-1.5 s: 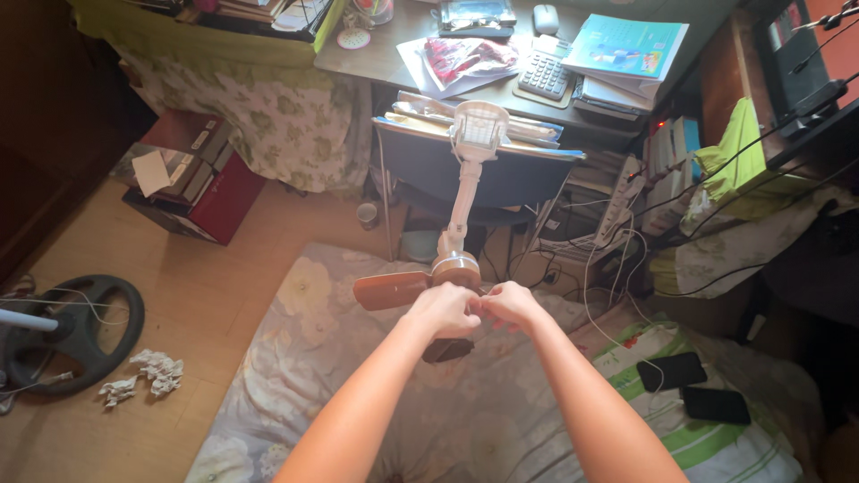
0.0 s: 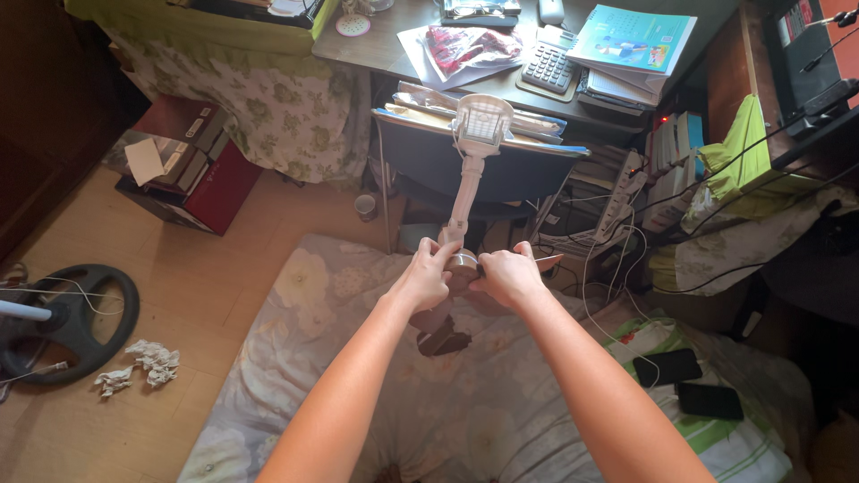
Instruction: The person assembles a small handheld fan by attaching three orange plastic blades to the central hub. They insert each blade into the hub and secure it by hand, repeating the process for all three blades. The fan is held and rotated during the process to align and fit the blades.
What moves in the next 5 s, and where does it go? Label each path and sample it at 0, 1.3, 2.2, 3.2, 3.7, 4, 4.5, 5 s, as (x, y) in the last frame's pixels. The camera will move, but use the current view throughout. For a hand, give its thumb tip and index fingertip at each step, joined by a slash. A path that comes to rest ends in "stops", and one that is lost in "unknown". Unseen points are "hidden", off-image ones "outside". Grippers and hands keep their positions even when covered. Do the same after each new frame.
orange-brown plastic fan blade: (544, 263) (535, 253) (553, 268) (564, 280) (540, 341) (504, 343) (466, 323) (451, 323)
left hand: (445, 278)/(459, 242) (487, 300)/(468, 260) (493, 290)/(469, 247) (534, 261)/(531, 247) (535, 328)/(531, 314) (495, 335)/(504, 310) (457, 309)/(462, 292) (450, 328)/(442, 297)
right hand: (471, 288)/(487, 274) (481, 279)/(489, 271) (480, 265)/(485, 260) (551, 244)/(548, 229) (549, 311)/(547, 311) (519, 323)/(516, 313) (482, 302)/(481, 297) (460, 297)/(460, 292)

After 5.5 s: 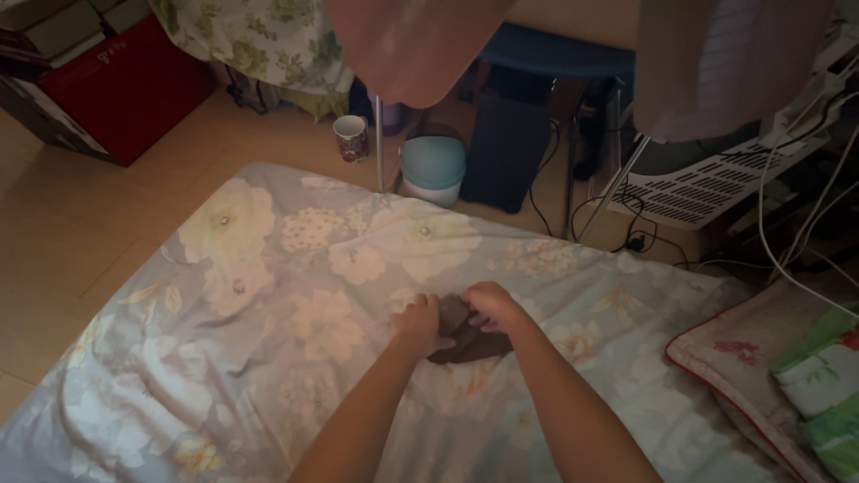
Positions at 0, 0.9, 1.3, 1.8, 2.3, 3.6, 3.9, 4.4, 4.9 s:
orange-brown plastic fan blade: (451, 315) (450, 339) (450, 339) (450, 339) hidden hidden hidden hidden hidden
orange-brown plastic fan blade: (725, 67) (725, 67) (725, 67) (538, 250) (616, 163) hidden hidden outside outside
round fan hub on white clip arm: outside outside outside outside outside (522, 47) (529, 71) (528, 74) (534, 29)
left hand: (452, 347)/(433, 304) (468, 286)/(448, 277) (471, 282)/(447, 277) (468, 356)/(455, 342) (504, 348)/(448, 317) (572, 205)/(533, 124) (548, 238)/(528, 147) (575, 221)/(537, 153) (577, 213)/(540, 145)
right hand: (464, 296)/(463, 300) (479, 276)/(477, 280) (496, 279)/(489, 276) (551, 317)/(544, 292) (579, 299)/(562, 244) (606, 110)/(606, 104) (572, 199)/(590, 161) (571, 187)/(577, 188) (568, 191)/(586, 176)

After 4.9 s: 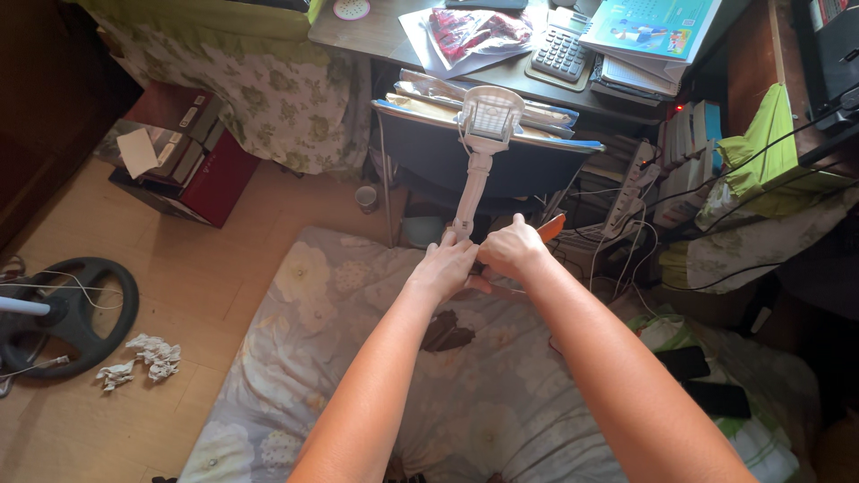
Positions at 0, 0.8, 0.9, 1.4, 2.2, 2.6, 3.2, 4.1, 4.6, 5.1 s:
orange-brown plastic fan blade: (548, 229) (576, 226) (578, 232) (533, 249) (529, 352) (495, 347) (448, 326) (444, 324) (443, 328) (438, 335)
left hand: (489, 292)/(479, 258) (490, 288)/(473, 258) (490, 286)/(475, 255) (516, 278)/(506, 262) (523, 350)/(482, 316) (485, 365)/(473, 333) (441, 320)/(430, 310) (443, 309)/(439, 297) (447, 294)/(436, 290) (440, 299)/(429, 290)
right hand: (488, 279)/(496, 269) (482, 251)/(494, 241) (494, 243)/(498, 237) (521, 239)/(517, 221) (536, 319)/(546, 306) (499, 329)/(496, 325) (465, 295)/(465, 289) (455, 284)/(455, 278) (455, 279)/(455, 274) (457, 288)/(455, 287)

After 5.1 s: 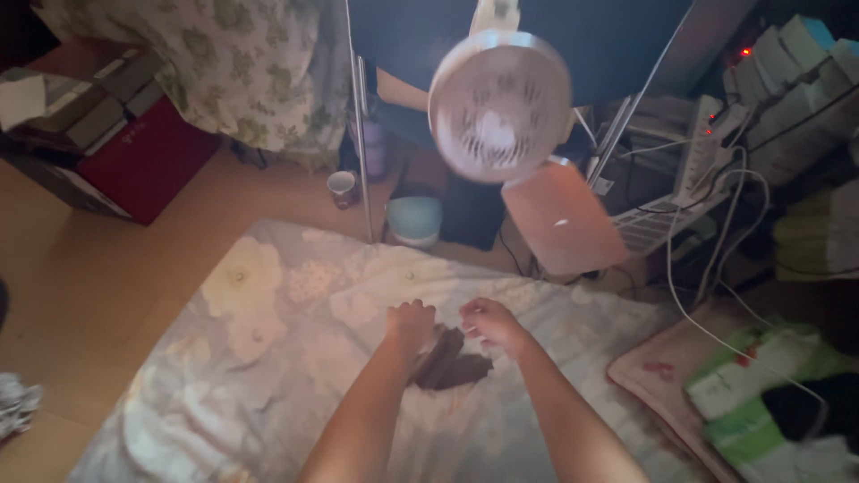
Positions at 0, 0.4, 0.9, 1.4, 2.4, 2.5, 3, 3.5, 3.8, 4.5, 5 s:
orange-brown plastic fan blade: (564, 219) (570, 274) hidden hidden hidden hidden hidden hidden hidden hidden hidden
round fan hub on white clip arm: (499, 107) (499, 107) (477, 276) (488, 262) (479, 275) (480, 274) (483, 262) (484, 253) (481, 246) (477, 244) (472, 239)
left hand: (442, 330)/(427, 318) (406, 294)/(394, 293) (495, 170)/(484, 169) (548, 307)/(522, 237) (495, 310)/(489, 245) (499, 314)/(490, 243) (511, 305)/(488, 243) (516, 292)/(489, 241) (509, 282)/(491, 233) (466, 244)/(447, 224) (454, 335)/(447, 335)
right hand: (466, 316)/(463, 314) (610, 286)/(584, 287) (556, 221)/(506, 278) (531, 200)/(517, 269) (503, 292)/(507, 270) (504, 294)/(507, 274) (509, 282)/(514, 269) (510, 249)/(521, 240) (500, 216)/(514, 218) (549, 234)/(547, 228) (526, 270)/(526, 268)

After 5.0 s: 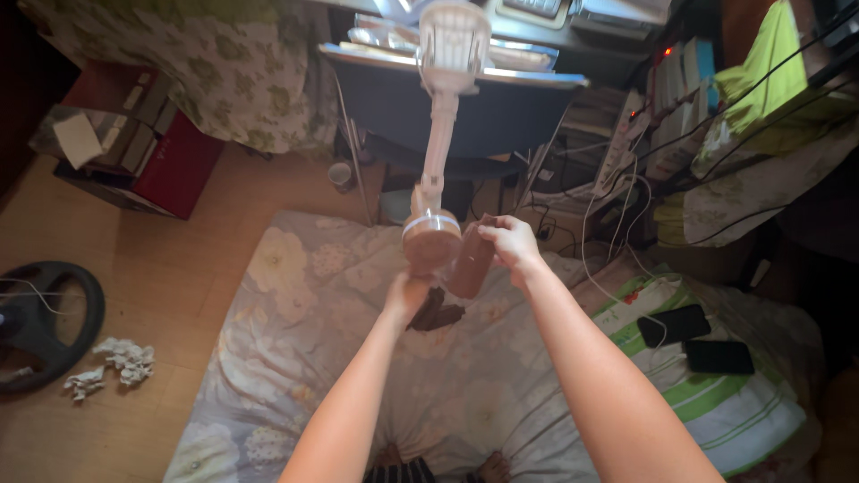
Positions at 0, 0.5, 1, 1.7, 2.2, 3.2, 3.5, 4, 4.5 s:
orange-brown plastic fan blade: (472, 259) (449, 292) (436, 298) (430, 291) (434, 300) stops
round fan hub on white clip arm: (432, 240) (432, 240) hidden hidden hidden (442, 239) (441, 237) (453, 240) (446, 230)
left hand: (436, 276)/(431, 276) (429, 280)/(422, 273) (412, 272)/(407, 264) (421, 275)/(404, 266) (411, 256)/(410, 266) (405, 199)/(418, 205) (439, 201)/(438, 215) (433, 213)/(456, 227) (448, 208)/(444, 222)
right hand: (482, 228)/(483, 226) (469, 265)/(482, 260) (449, 266)/(461, 265) (447, 267)/(446, 261) (440, 253)/(435, 249) (497, 196)/(459, 206) (460, 208)/(455, 202) (480, 209)/(461, 226) (456, 205)/(474, 217)

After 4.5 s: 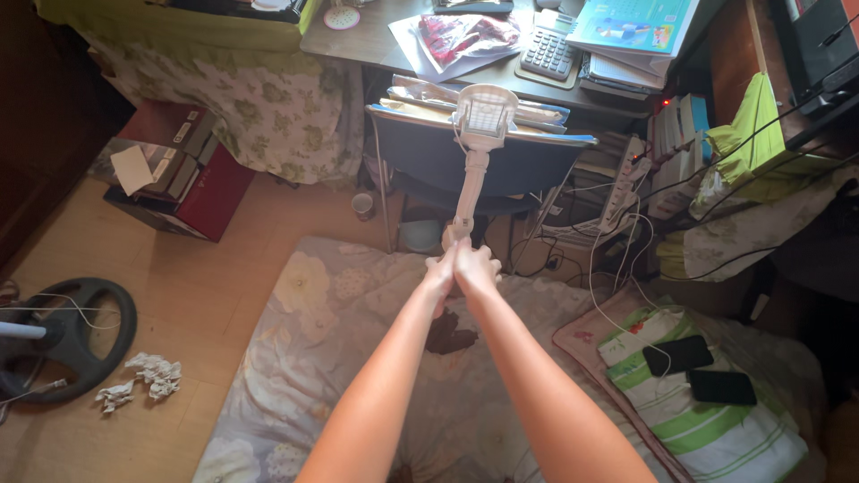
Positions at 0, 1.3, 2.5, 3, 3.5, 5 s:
left hand: (458, 242)/(452, 254) (454, 238)/(423, 268) (462, 240)/(451, 261) (449, 247)/(452, 267) (431, 247)/(454, 262) (413, 273)/(413, 281)
right hand: (465, 239)/(481, 250) (460, 233)/(460, 251) (468, 233)/(456, 251) (446, 230)/(476, 237) (491, 237)/(466, 258) (491, 273)/(487, 275)

